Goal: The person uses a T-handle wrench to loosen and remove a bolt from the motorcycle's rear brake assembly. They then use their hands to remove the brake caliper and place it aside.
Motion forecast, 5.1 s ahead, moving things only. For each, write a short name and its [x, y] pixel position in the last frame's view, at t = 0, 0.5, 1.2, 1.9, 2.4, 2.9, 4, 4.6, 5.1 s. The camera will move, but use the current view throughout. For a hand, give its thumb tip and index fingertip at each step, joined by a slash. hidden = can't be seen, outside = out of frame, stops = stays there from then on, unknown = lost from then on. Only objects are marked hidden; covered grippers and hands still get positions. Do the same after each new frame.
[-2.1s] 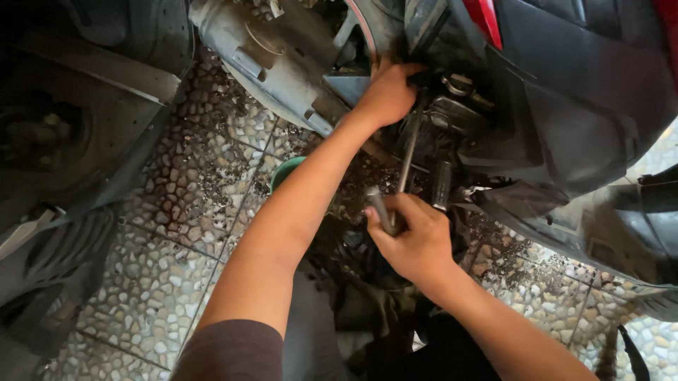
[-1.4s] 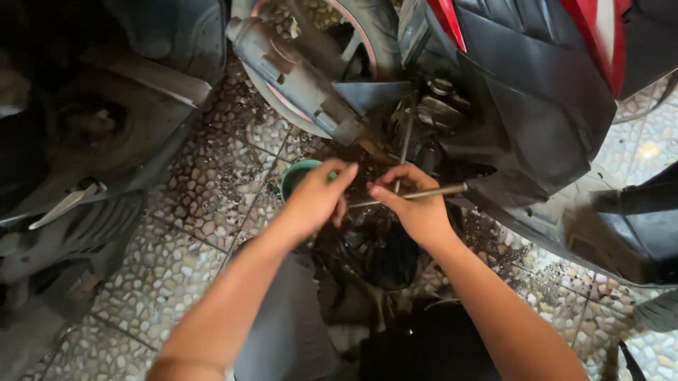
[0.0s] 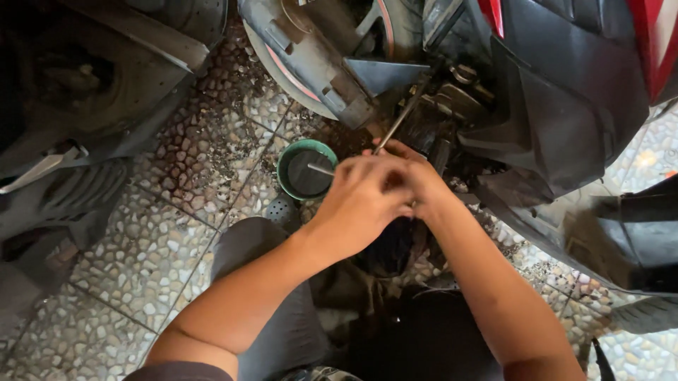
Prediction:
metal T-handle wrench: [392, 130] [381, 148] [395, 147] [401, 147] [402, 154] [404, 153] [401, 151] [404, 151] [414, 155]
left hand: [403, 207]/[415, 187] [372, 182]/[357, 161] [368, 182]/[379, 170] [390, 209]/[389, 199] [366, 189]/[337, 171] [352, 196]/[362, 196] [374, 209]/[362, 177] [415, 253]/[410, 177] [402, 240]/[384, 198]
right hand: [382, 151]/[375, 143] [389, 149]/[381, 137] [401, 138]/[391, 127] [406, 144]/[391, 130] [405, 141]/[394, 129] [407, 139]/[396, 125] [408, 136]/[399, 125] [409, 136]/[399, 125] [414, 134]/[407, 122]

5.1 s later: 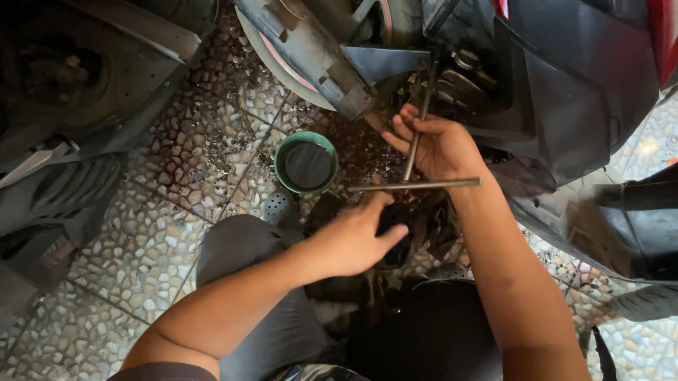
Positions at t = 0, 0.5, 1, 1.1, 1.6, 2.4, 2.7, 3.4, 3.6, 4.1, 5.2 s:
metal T-handle wrench: [415, 143] [414, 141] [415, 145] [417, 147] [409, 146] [411, 144] [397, 149] [393, 146] [392, 144] [399, 144] [396, 137]
left hand: [402, 232]/[385, 189] [414, 234]/[397, 193] [433, 238]/[437, 178] [434, 244]/[453, 195] [408, 241]/[389, 222] [444, 236]/[444, 178] [437, 251]/[429, 204] [386, 194]/[396, 194] [375, 191]/[387, 191] [391, 199]/[407, 166] [386, 189]/[366, 140]
right hand: [415, 122]/[408, 109] [411, 123]/[404, 109] [412, 121]/[407, 107] [419, 116]/[410, 107] [429, 109]/[408, 110] [420, 109]/[400, 111] [423, 108]/[401, 112] [423, 107]/[402, 112] [424, 105]/[402, 109] [424, 104]/[400, 108] [426, 99]/[397, 104]

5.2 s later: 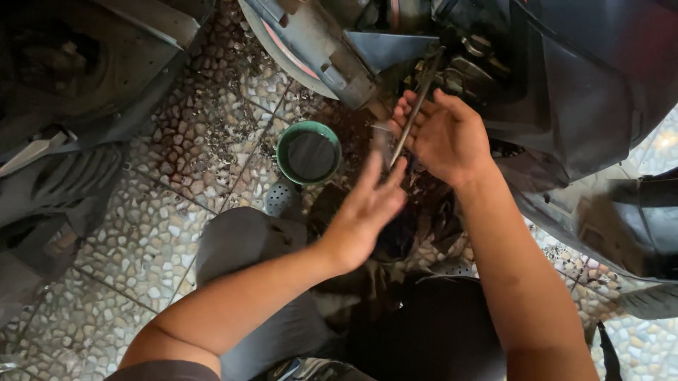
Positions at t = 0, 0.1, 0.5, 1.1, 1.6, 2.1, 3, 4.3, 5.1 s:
left hand: [393, 189]/[374, 134] [420, 213]/[406, 145] [395, 211]/[386, 193] [403, 200]/[379, 145] [391, 212]/[381, 197] [373, 173]/[377, 150] [390, 187]/[327, 129] [363, 171]/[336, 132] [415, 218]/[424, 174]

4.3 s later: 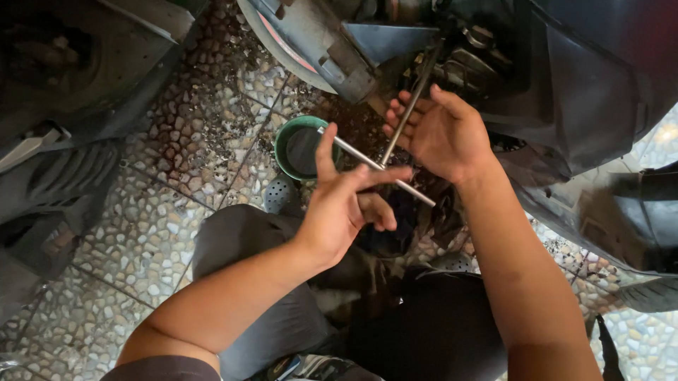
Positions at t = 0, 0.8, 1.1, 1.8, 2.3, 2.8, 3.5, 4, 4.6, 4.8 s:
left hand: [360, 168]/[333, 128] [413, 216]/[422, 171] [393, 208]/[391, 180] [406, 202]/[398, 138] [403, 202]/[382, 148] [361, 155]/[368, 128] [396, 201]/[417, 158] [342, 158]/[336, 151] [394, 162]/[365, 138] [399, 166]/[374, 120]

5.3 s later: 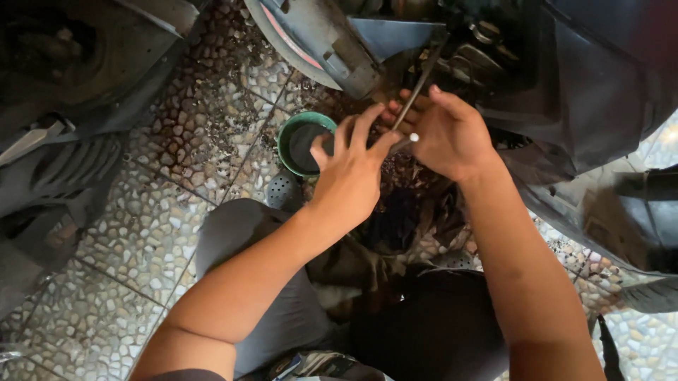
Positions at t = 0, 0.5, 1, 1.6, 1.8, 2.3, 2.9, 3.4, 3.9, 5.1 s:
metal T-handle wrench: [402, 116] [405, 116] [405, 114] [399, 110] [409, 111] [409, 100] [428, 96] [421, 99] [436, 126] [469, 197]
left hand: [372, 170]/[396, 136] [371, 153]/[400, 196] [386, 143]/[398, 150] [400, 150]/[379, 125] [389, 165]/[375, 146] [386, 178]/[387, 154] [398, 180]/[410, 171] [387, 167]/[394, 162] [381, 166]/[388, 159] [359, 147]/[364, 136]
right hand: [436, 87]/[402, 95] [444, 83]/[408, 90] [435, 90]/[406, 92] [428, 99]/[405, 89] [407, 118]/[406, 87] [399, 115]/[402, 81] [422, 103]/[421, 83] [417, 109]/[414, 91] [436, 137]/[427, 120] [488, 201]/[461, 218]

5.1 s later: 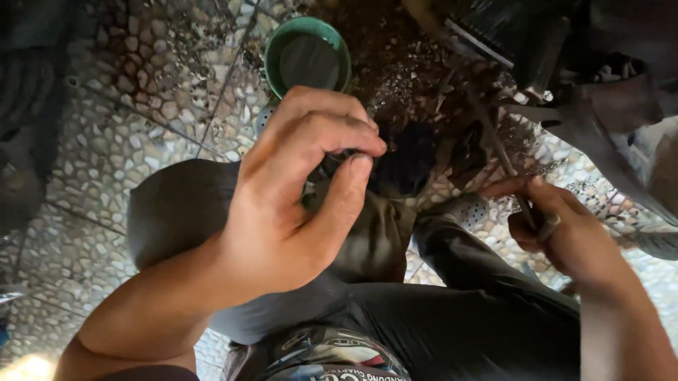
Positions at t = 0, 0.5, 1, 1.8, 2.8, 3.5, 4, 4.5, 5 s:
metal T-handle wrench: [509, 169] [449, 130] [432, 109] [409, 78] [410, 82] [400, 94] [398, 120] [392, 130] [410, 120]
left hand: [360, 157]/[369, 144] [344, 180]/[338, 169] [293, 179]/[283, 172] [287, 211]/[283, 205] [294, 205]/[296, 196] [319, 221]/[323, 217] [311, 192]/[319, 184] [349, 165]/[350, 174] [343, 93]/[346, 98]
right hand: [536, 179]/[493, 197] [450, 165]/[438, 184] [319, 155]/[334, 149] [343, 164]/[350, 167] [385, 196]/[388, 204] [360, 155]/[360, 171] [363, 151]/[359, 172] [348, 168]/[352, 169] [365, 152]/[390, 148]

